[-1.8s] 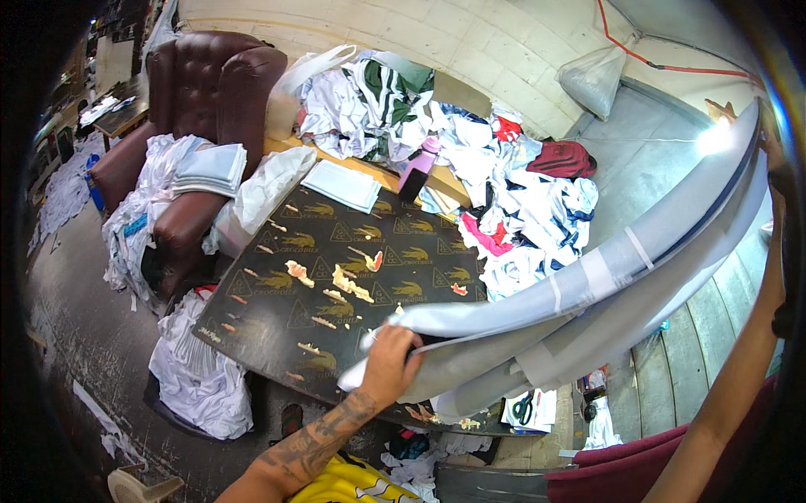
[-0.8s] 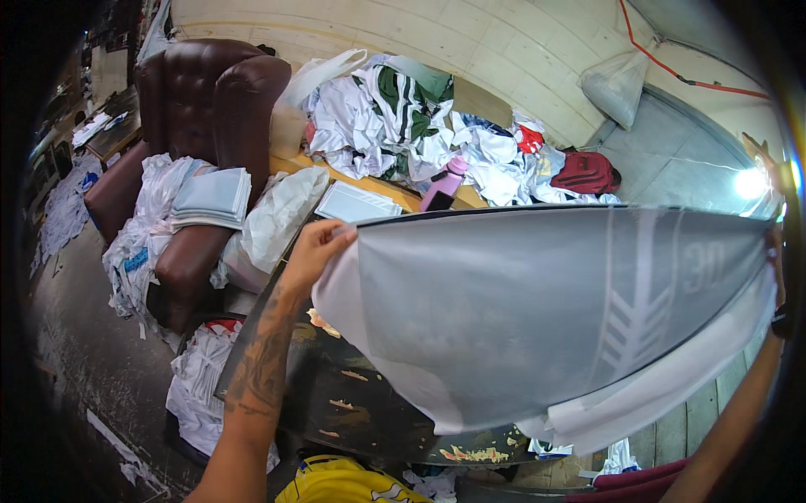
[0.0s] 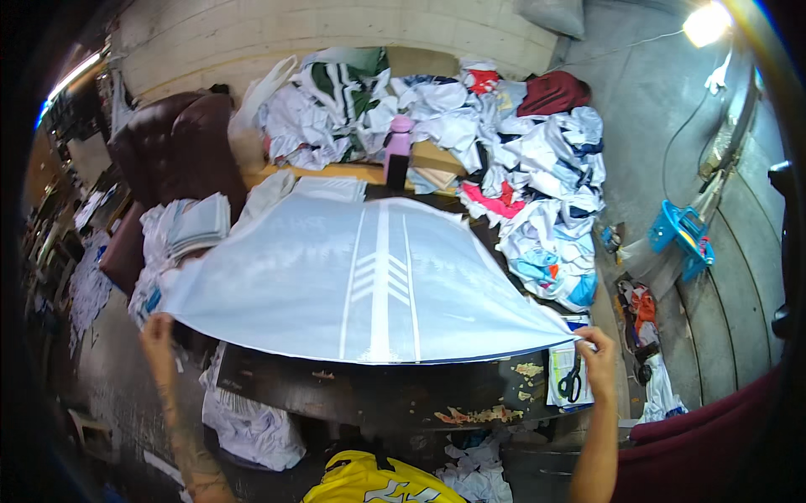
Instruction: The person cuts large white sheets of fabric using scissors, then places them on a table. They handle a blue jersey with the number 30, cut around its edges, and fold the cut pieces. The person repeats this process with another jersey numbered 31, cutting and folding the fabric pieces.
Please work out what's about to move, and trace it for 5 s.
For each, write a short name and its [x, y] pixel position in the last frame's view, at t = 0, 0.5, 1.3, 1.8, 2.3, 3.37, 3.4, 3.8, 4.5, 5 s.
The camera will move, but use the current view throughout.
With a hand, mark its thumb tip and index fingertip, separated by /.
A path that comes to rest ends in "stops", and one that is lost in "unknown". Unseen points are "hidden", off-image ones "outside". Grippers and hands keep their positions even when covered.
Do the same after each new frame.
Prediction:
grey-blue printed jersey fabric with number 30: [371, 283] [375, 317] [366, 321] [358, 316] [360, 315] [398, 326] [402, 326] [416, 327] [433, 337] [439, 343]
large dark-handled scissors: [573, 375] [573, 375] [573, 375] [573, 375] [573, 375] [573, 375] [573, 375] [573, 373] [488, 491] [477, 455]
left hand: [164, 313]/[166, 316] [228, 371]/[229, 374] [287, 241]/[288, 227] [292, 239]/[295, 233] [284, 240]/[287, 229] [480, 299]/[485, 288] [483, 303]/[489, 293] [463, 424]/[467, 414] [463, 425]/[463, 418] [460, 436]/[470, 424]
right hand: [578, 341]/[577, 336] [519, 403]/[521, 401] [433, 300]/[437, 276] [460, 296]/[460, 271] [456, 292]/[459, 270] [503, 397]/[503, 382] [517, 395]/[521, 381] [562, 394]/[574, 386] outside [453, 475]/[461, 486]

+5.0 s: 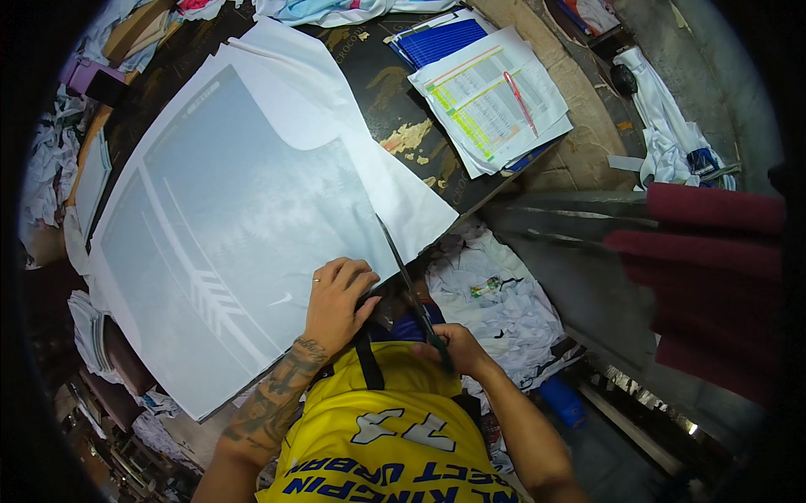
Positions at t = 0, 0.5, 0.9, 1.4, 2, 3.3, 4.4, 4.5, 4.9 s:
grey-blue printed jersey fabric with number 30: [246, 214] [239, 211] [232, 208] [218, 214] [227, 215] [223, 213] [189, 192] stops
large dark-handled scissors: [418, 306] [394, 252] [378, 220] [412, 139] [415, 154] [263, 119] [311, 23] [310, 21] [279, 37]
left hand: [375, 299]/[375, 278] [373, 302]/[377, 280] [375, 293]/[377, 272] [346, 219]/[338, 194] [356, 229]/[344, 201] [351, 270]/[338, 265] [258, 117]/[241, 100] stops
right hand: [408, 349]/[430, 353] [383, 299]/[406, 314] [369, 258]/[403, 282] [459, 160]/[472, 144] [455, 189]/[481, 168] [260, 158]/[300, 173] [337, 3]/outside [335, 3]/outside [302, 26]/[319, 10]

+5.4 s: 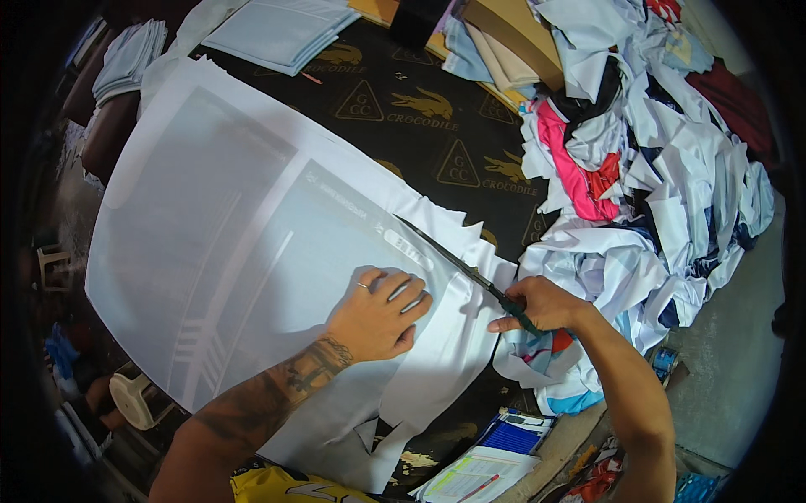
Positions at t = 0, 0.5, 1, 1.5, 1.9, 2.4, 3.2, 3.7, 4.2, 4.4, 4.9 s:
grey-blue printed jersey fabric with number 30: [277, 270] [271, 265] [255, 250] [259, 244] [273, 250] [284, 252] [267, 311] [261, 300] [285, 288] [259, 303] [285, 301]
large dark-handled scissors: [479, 279] [430, 240] [373, 200] [317, 155] [273, 126] [277, 131] [296, 473] [211, 427] [177, 384] [175, 365] [163, 422]
white fabric offcut: hidden hidden hidden hidden hidden hidden [166, 202] [153, 224] [175, 203] [153, 210] [163, 199]
left hand: [409, 329]/[425, 300] [416, 334]/[429, 305] [316, 287]/[326, 259] [259, 322]/[266, 307] [269, 358]/[279, 349] [330, 437]/[359, 416] [171, 359]/[185, 346] [187, 384]/[190, 387] [193, 386]/[193, 390] [166, 387]/[172, 387] [202, 388]/[214, 390]
right hand: [482, 331]/[517, 318] [429, 292]/[474, 281] [365, 249]/[420, 243] [304, 200]/[363, 189] [260, 164]/[314, 154] [258, 166]/[319, 166] [292, 501]/[313, 492] [198, 445]/[215, 451] [163, 398]/[189, 413] [161, 381]/[187, 399] [144, 418]/[163, 431]

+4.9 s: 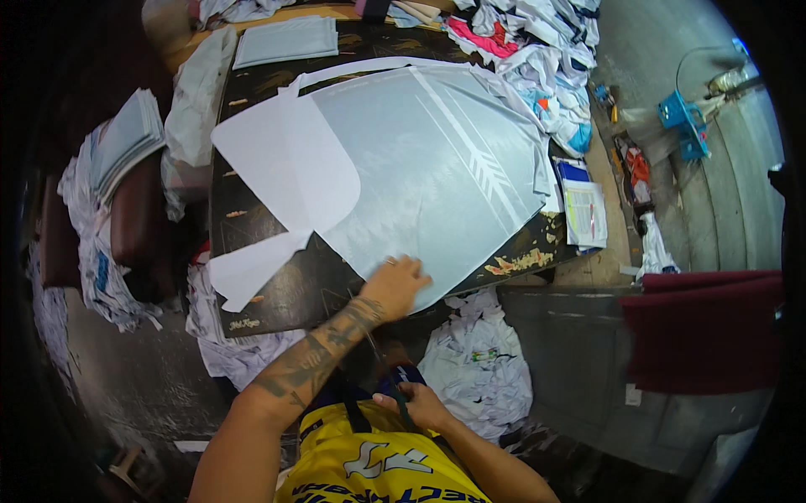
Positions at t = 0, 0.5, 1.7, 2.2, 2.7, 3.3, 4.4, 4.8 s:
grey-blue printed jersey fabric with number 30: [409, 182] [402, 184] [402, 166] [394, 159] [398, 158] [428, 145] [431, 165] [409, 184]
large dark-handled scissors: [393, 384] [295, 280] [374, 266] [382, 224] [351, 171] [416, 180] [573, 287] [528, 315]
white fabric offcut: [287, 163] [288, 165] [287, 167] [281, 171] [273, 176] [270, 84] hidden hidden
left hand: [406, 290]/[418, 274] [305, 217]/[295, 196] [304, 226]/[293, 200] [305, 233]/[291, 207] [309, 240]/[293, 216] [278, 100]/[264, 89] [390, 254]/[348, 232] [375, 269]/[366, 246]
right hand: [378, 397]/[396, 405] [269, 298]/[254, 312] [361, 295]/[375, 318] [377, 248]/[399, 267] [341, 184]/[367, 207] [416, 201]/[430, 222] [565, 290]/[563, 303] [534, 341]/[537, 346]

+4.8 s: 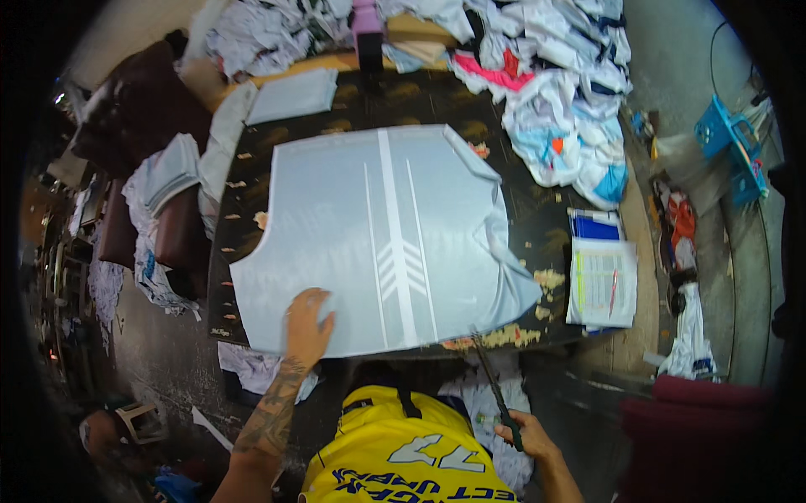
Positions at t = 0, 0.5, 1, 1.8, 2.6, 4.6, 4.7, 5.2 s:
grey-blue printed jersey fabric with number 30: [378, 239] [388, 248] [396, 252] [387, 241] [383, 228] [209, 225] [181, 286] [331, 251]
large dark-handled scissors: [499, 396] [430, 412] [423, 387] [418, 337] [404, 245] [561, 297] stops
left hand: [329, 316]/[323, 294] [386, 303]/[401, 293] [371, 361]/[385, 344] [372, 360]/[388, 342] [367, 342]/[378, 338] unknown
right hand: [492, 426]/[502, 431] [415, 435]/[429, 435] [407, 416]/[420, 418] [399, 365]/[415, 384] [383, 266]/[402, 292] [391, 333]/[378, 317] [332, 390]/[320, 376] [377, 357]/[383, 357]

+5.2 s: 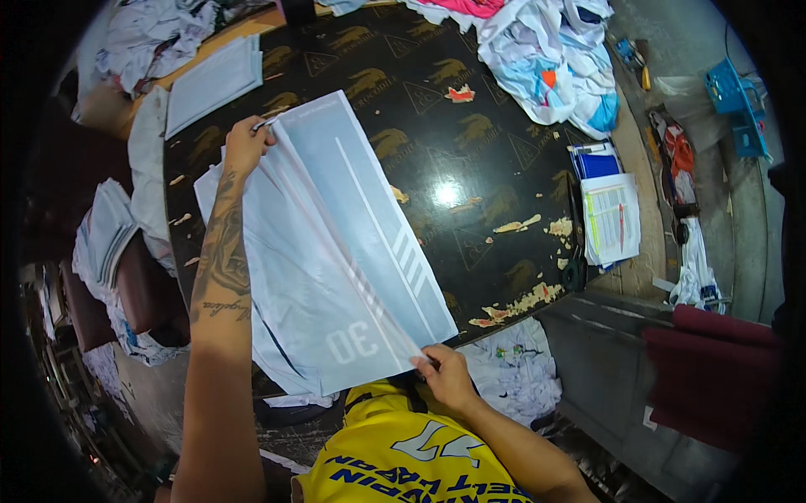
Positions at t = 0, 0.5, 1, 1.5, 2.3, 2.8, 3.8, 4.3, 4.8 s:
grey-blue printed jersey fabric with number 30: [321, 258] [328, 241] [331, 265] [323, 240] [399, 227] [348, 228] [214, 79] stops
white fabric with light blue and orange print: [550, 75] [550, 75] [550, 75] [550, 75] [550, 75] [550, 75] [544, 71] [518, 143] [598, 82]
left hand: [262, 126]/[268, 127] [395, 261]/[374, 230] [269, 329]/[266, 318] [353, 157]/[348, 133] [329, 275]/[316, 259] [296, 248]/[275, 239] [299, 297]/[265, 283] [475, 154]/[448, 126] [528, 109]/[524, 93]
right hand: [415, 358]/[419, 355] [443, 330]/[454, 318] [419, 202]/[425, 216] [420, 249]/[425, 254] [480, 262]/[483, 254] [425, 187]/[437, 160] [540, 68]/[569, 63] [532, 173]/[547, 149] [616, 111]/[629, 96]

